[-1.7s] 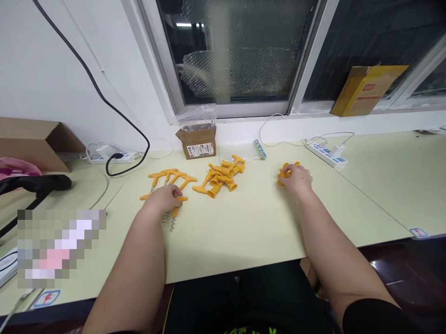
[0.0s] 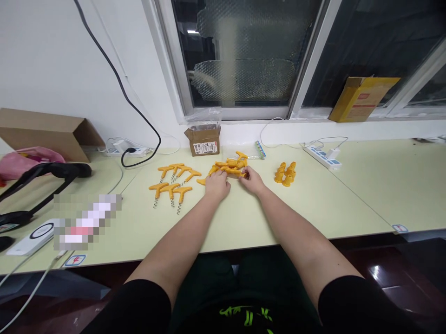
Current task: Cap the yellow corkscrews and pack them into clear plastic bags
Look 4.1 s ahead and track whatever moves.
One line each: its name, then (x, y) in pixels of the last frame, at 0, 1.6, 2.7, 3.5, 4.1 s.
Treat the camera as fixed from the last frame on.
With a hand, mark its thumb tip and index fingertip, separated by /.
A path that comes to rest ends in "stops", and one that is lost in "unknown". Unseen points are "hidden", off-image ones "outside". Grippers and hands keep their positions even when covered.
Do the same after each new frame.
yellow corkscrew: (231, 171) (226, 173) (214, 169) (210, 186) (190, 197)
yellow corkscrew cap: (242, 173) (241, 177) (263, 169) (277, 169) (275, 173)
left hand: (226, 182)/(227, 177) (227, 173)/(226, 170) (219, 166)/(212, 167) (217, 184)/(211, 180) (190, 195)/(195, 189)
right hand: (240, 178)/(242, 174) (239, 179)/(239, 175) (260, 171)/(262, 168) (269, 167)/(273, 164) (242, 186)/(240, 180)

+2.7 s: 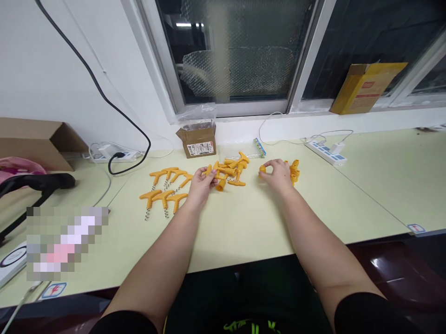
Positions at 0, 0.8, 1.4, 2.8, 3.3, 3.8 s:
yellow corkscrew: (211, 174) (208, 195) (185, 207) (180, 206) stops
yellow corkscrew cap: (266, 171) (280, 170) (279, 175) stops
yellow corkscrew: (237, 180) (237, 180) (240, 180) (255, 172) (232, 179) (226, 174)
yellow corkscrew cap: hidden hidden (241, 167) (260, 160) (235, 163) (243, 178)
left hand: (216, 169)/(209, 171) (215, 190)/(208, 186) (187, 203)/(192, 196) (224, 191)/(225, 179) (237, 183)/(233, 176) (229, 178)/(222, 172)
right hand: (261, 172)/(264, 168) (270, 167)/(274, 164) (243, 189)/(240, 182) (250, 175)/(252, 173) (232, 190)/(230, 186) (244, 170)/(243, 178)

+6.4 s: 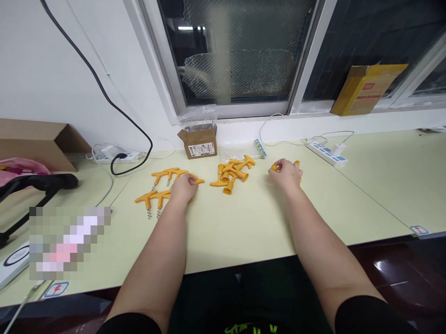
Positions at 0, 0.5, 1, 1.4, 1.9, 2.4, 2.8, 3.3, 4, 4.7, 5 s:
yellow corkscrew cap: (276, 168) (275, 172) (274, 177) (274, 177) (274, 177) (274, 177) (274, 177) (274, 177) (274, 177) hidden hidden
yellow corkscrew: hidden hidden (234, 172) (236, 172) (232, 180) (225, 175) (216, 175) (210, 167) (181, 171) (178, 177) (179, 179)
yellow corkscrew cap: hidden hidden hidden (249, 174) (247, 178) (243, 175) (246, 172) (245, 176) (248, 174) (262, 168) (265, 172)
left hand: (195, 187)/(196, 181) (191, 190)/(196, 181) (189, 189)/(194, 181) (214, 180)/(215, 167) (232, 191)/(231, 181) (227, 178)/(219, 172) (213, 172)/(210, 172) (208, 169)/(204, 165) (191, 175)/(177, 166) (183, 185)/(180, 176) (207, 177)/(207, 170)
right hand: (272, 171)/(273, 167) (265, 171)/(265, 168) (243, 184)/(239, 175) (248, 174)/(249, 171) (246, 168)/(249, 176) (245, 168)/(246, 172) (247, 177)/(247, 174) (246, 179)/(247, 175) (248, 177)/(250, 175) (259, 172)/(259, 166) (262, 176)/(264, 172)

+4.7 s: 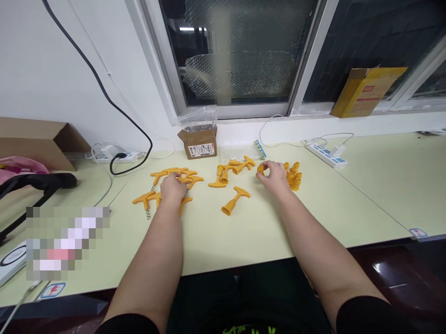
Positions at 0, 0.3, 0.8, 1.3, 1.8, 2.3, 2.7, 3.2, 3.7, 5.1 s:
yellow corkscrew cap: (262, 169) (265, 173) (269, 173) (268, 176) (268, 176) (268, 176) (268, 176) (268, 176) hidden hidden
yellow corkscrew: (239, 194) (239, 194) (239, 194) (227, 168) (222, 177) (226, 183) (224, 185) (222, 184) (203, 172) (164, 177)
yellow corkscrew cap: (229, 207) (229, 207) (230, 201) (227, 186) (240, 185) (245, 182) (241, 182) (241, 180) (256, 175) (267, 179)
left hand: (183, 185)/(180, 177) (207, 177)/(207, 171) (236, 207)/(237, 193) (229, 177)/(227, 171) (228, 179)/(217, 167) (232, 186)/(227, 178) (225, 176)/(220, 177) (225, 177)/(218, 174) (212, 171)/(200, 167) (178, 180)/(160, 171)
right hand: (259, 173)/(260, 168) (262, 178)/(264, 174) (263, 173)/(266, 167) (243, 178)/(247, 178) (237, 179)/(240, 185) (244, 175)/(250, 180) (241, 177)/(243, 179) (241, 181)/(241, 178) (253, 173)/(260, 172) (239, 191)/(234, 183)

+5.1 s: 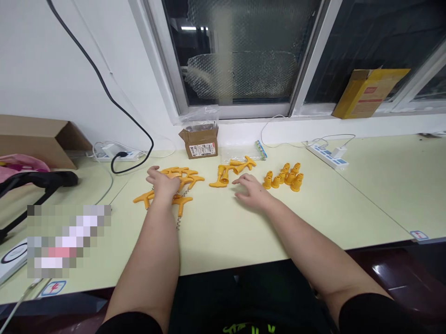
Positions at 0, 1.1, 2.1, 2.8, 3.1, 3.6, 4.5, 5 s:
yellow corkscrew: (219, 183) (219, 183) (203, 168) (226, 178) (226, 180) (222, 182) (216, 179) (215, 179)
yellow corkscrew cap: (221, 170) (221, 170) (214, 166) (243, 179) (244, 181) (241, 182) (257, 174) (267, 174)
right hand: (239, 191)/(235, 183) (227, 197)/(224, 179) (235, 183)/(236, 171) (244, 170)/(244, 179) (243, 173)/(245, 180) (239, 178)/(241, 180) (254, 177)/(253, 171) (262, 178)/(264, 175)

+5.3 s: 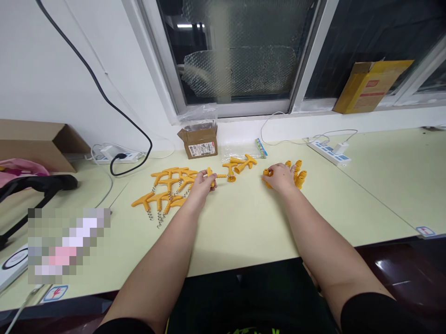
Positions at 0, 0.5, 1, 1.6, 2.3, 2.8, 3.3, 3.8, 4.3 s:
yellow corkscrew: (215, 175) (208, 173) (173, 173) (165, 186) hidden hidden hidden hidden hidden
yellow corkscrew: (230, 167) (230, 167) (230, 167) (231, 172) (229, 177) (224, 182) (223, 179) (217, 177) (209, 174)
yellow corkscrew cap: (231, 176) (231, 176) (231, 176) (239, 182) (246, 178) (241, 179) (242, 176) (244, 175) (250, 175)
left hand: (217, 173)/(212, 172) (208, 166)/(205, 169) (181, 178)/(170, 168) (182, 183)/(166, 177) (220, 184)/(220, 172) (223, 176)/(219, 175) (224, 178)/(217, 174) (219, 172)/(216, 180) (212, 168)/(205, 170)
right hand: (264, 176)/(266, 172) (264, 176)/(266, 172) (240, 185)/(236, 173) (237, 188)/(233, 179) (244, 178)/(247, 175) (239, 179)/(242, 176) (243, 182)/(243, 179) (245, 180)/(247, 175) (251, 179)/(249, 173)

